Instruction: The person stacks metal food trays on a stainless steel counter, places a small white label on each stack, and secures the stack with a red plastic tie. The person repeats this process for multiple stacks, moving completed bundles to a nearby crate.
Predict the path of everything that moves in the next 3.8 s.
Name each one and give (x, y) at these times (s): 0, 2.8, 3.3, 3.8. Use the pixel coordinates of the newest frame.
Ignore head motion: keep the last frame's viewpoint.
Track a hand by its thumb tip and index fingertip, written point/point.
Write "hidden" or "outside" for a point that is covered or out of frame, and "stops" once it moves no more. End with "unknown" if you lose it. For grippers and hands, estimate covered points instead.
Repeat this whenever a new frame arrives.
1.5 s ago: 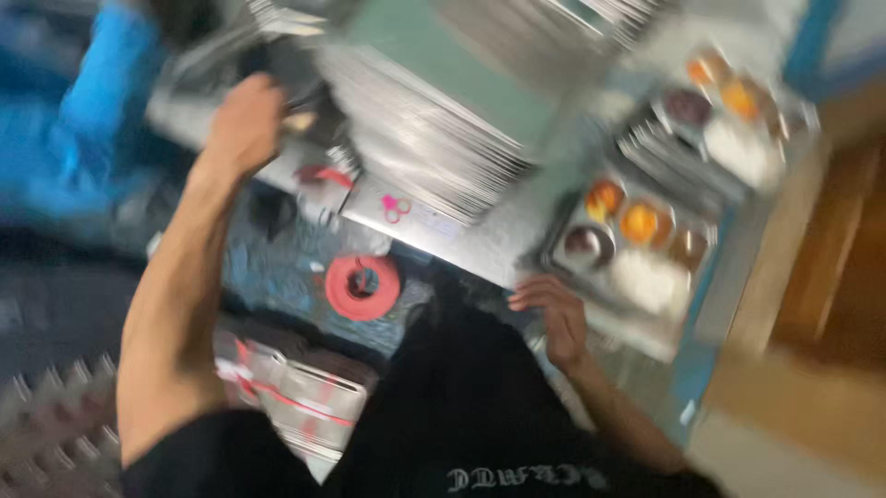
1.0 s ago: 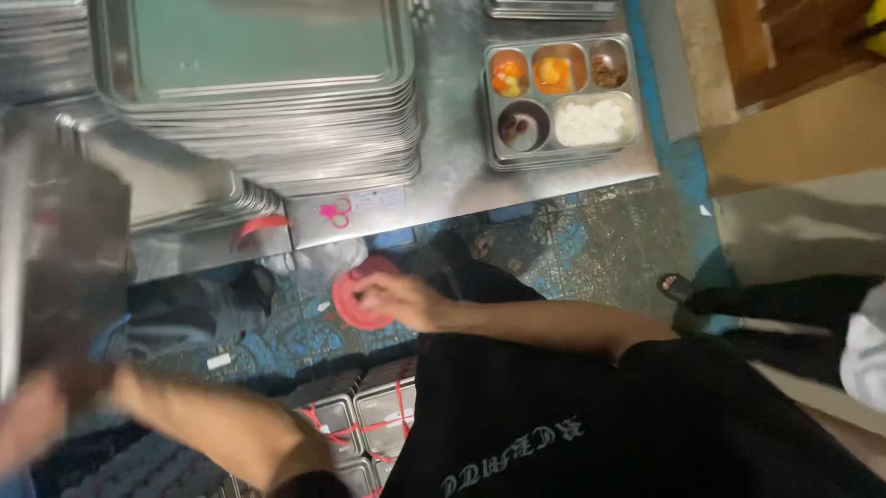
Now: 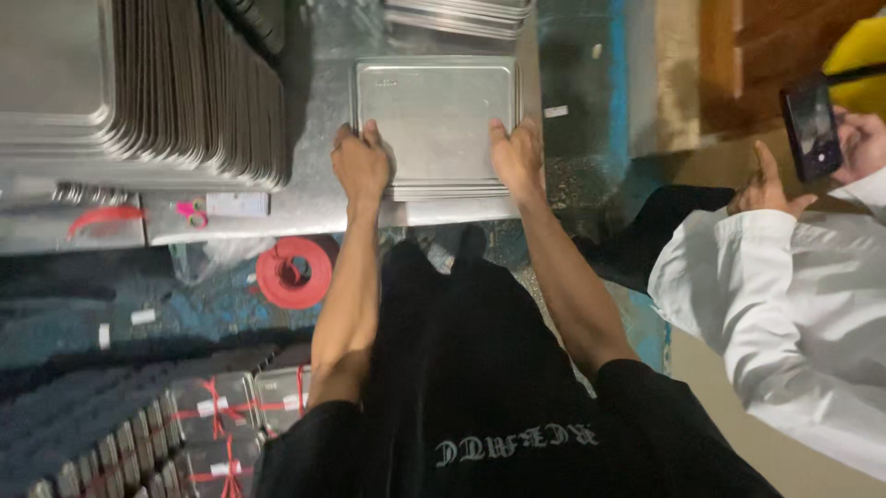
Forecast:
short stack of steel food trays: (436, 145) (436, 145) (429, 129) outside
tall stack of steel food trays: (457, 17) outside (463, 1) (463, 1)
right hand: (494, 114)/(518, 119) outside (498, 175)/(523, 149) outside

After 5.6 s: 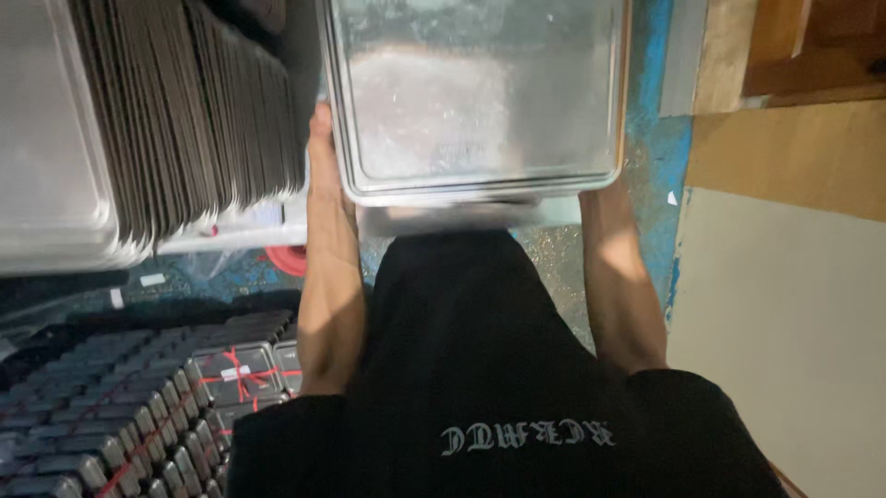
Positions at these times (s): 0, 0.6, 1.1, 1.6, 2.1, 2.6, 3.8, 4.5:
tall stack of steel food trays: (473, 97) (454, 106) (482, 137) (522, 97) (499, 101) stops
small white label: hidden hidden hidden hidden hidden hidden (340, 264) (354, 306)
left hand: (319, 99)/(351, 82) (390, 184)/(362, 116) unknown
right hand: (608, 80)/(575, 60) (595, 169)/(575, 153) (473, 181)/(462, 165) (490, 173)/(473, 176) (259, 202)/(265, 185) (260, 182)/(263, 178) (344, 297)/(334, 285) (379, 313)/(370, 311)

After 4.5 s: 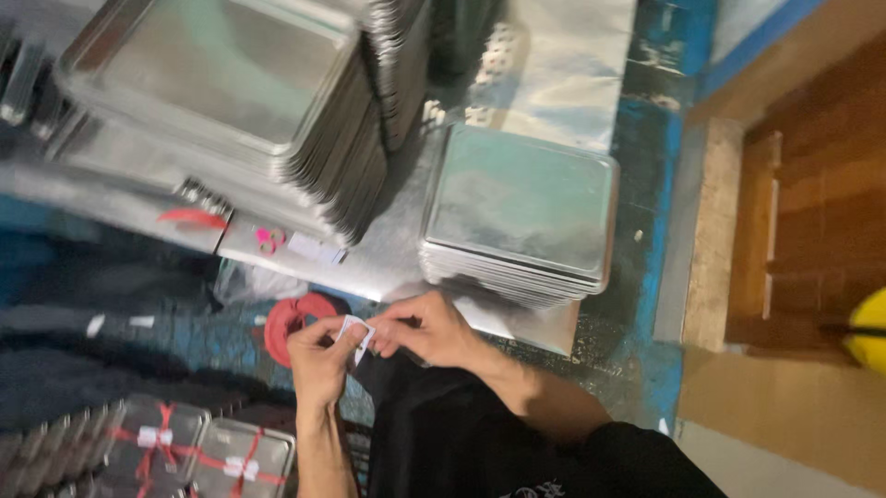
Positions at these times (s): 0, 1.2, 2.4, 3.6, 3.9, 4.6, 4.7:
small white label: (356, 333) outside (210, 350) (547, 200) (526, 199) (525, 209) (525, 209)
left hand: (362, 330)/(360, 326) (231, 491)/(229, 486) (165, 414)/(167, 414) (518, 182)/(505, 183) (495, 185)/(491, 181) (508, 217)/(496, 203) (497, 232)/(487, 235)
right hand: (379, 332)/(371, 333) (249, 465)/(249, 461) (231, 332)/(230, 337) (557, 208)/(574, 201) (532, 200)/(567, 190) (531, 246)/(541, 233) (545, 249)/(547, 251)

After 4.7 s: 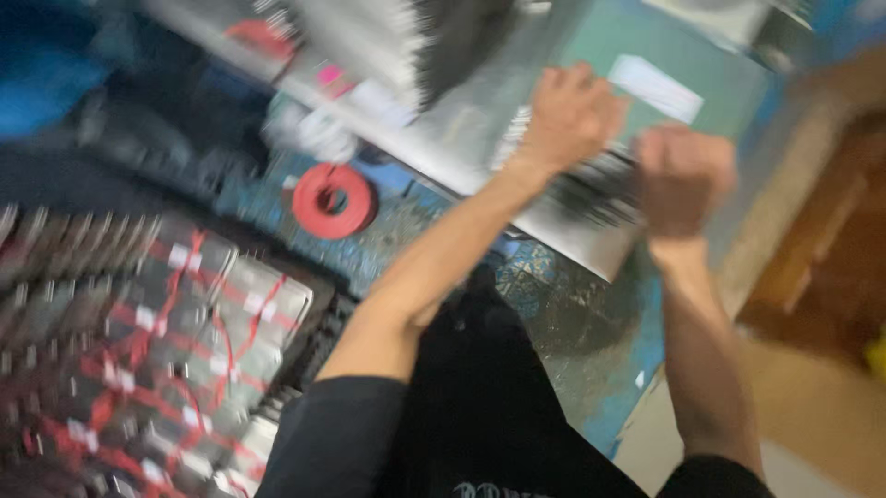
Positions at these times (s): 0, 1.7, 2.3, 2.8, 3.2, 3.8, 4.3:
pink scissors: (334, 80) (334, 80) (344, 88) (277, 69) (278, 95) (336, 78) (336, 78)
red plastic tie: hidden hidden (294, 227) outside (145, 198) (406, 217) (667, 111)
right hand: (654, 145)/(655, 148) (308, 113)/(309, 114) (342, 84)/(348, 86) (301, 59)/(278, 80) (296, 95)/(295, 85) (518, 298)/(513, 296) (692, 215)/(702, 181)

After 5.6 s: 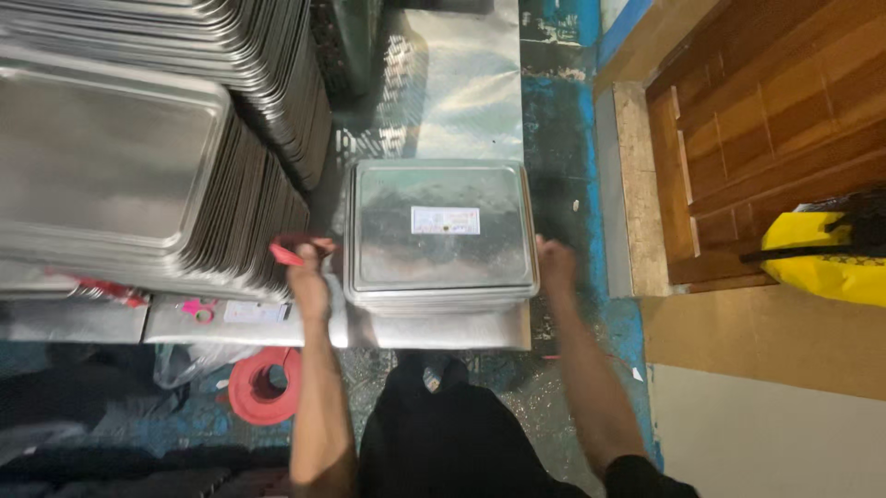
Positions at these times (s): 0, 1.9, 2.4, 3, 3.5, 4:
tall stack of steel food trays: (440, 232) (440, 232) (426, 250) (447, 242) (415, 251) (415, 251)
red plastic tie: (298, 250) (434, 325) (420, 246) (421, 252) (418, 262) (453, 236)
right hand: (531, 234)/(537, 252) (468, 249)/(462, 259) (464, 384)/(445, 387) (512, 281)/(500, 285) (502, 159)/(494, 171) (467, 263)/(454, 276)

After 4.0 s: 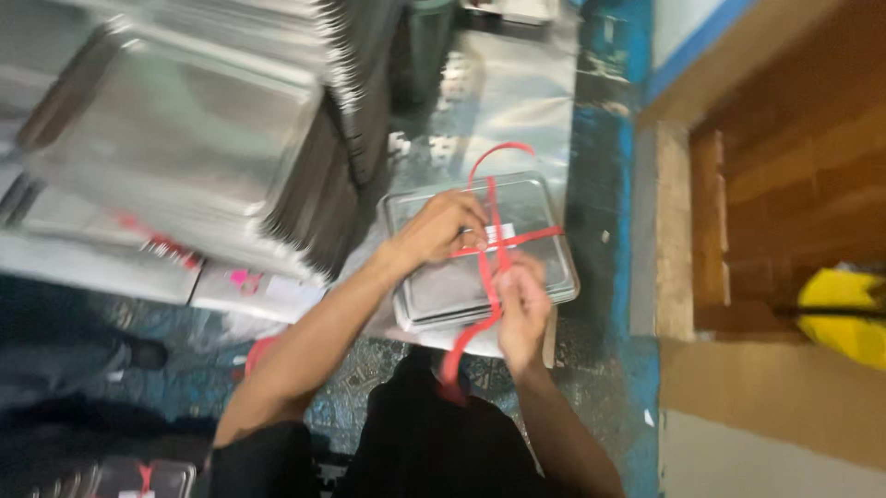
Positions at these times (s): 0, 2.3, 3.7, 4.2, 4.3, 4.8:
red plastic tie: (496, 246) (449, 252) (464, 243) (460, 249) stops
right hand: (507, 272)/(492, 284) (445, 297)/(466, 308) (467, 258)/(466, 242) (474, 252)/(473, 233) stops

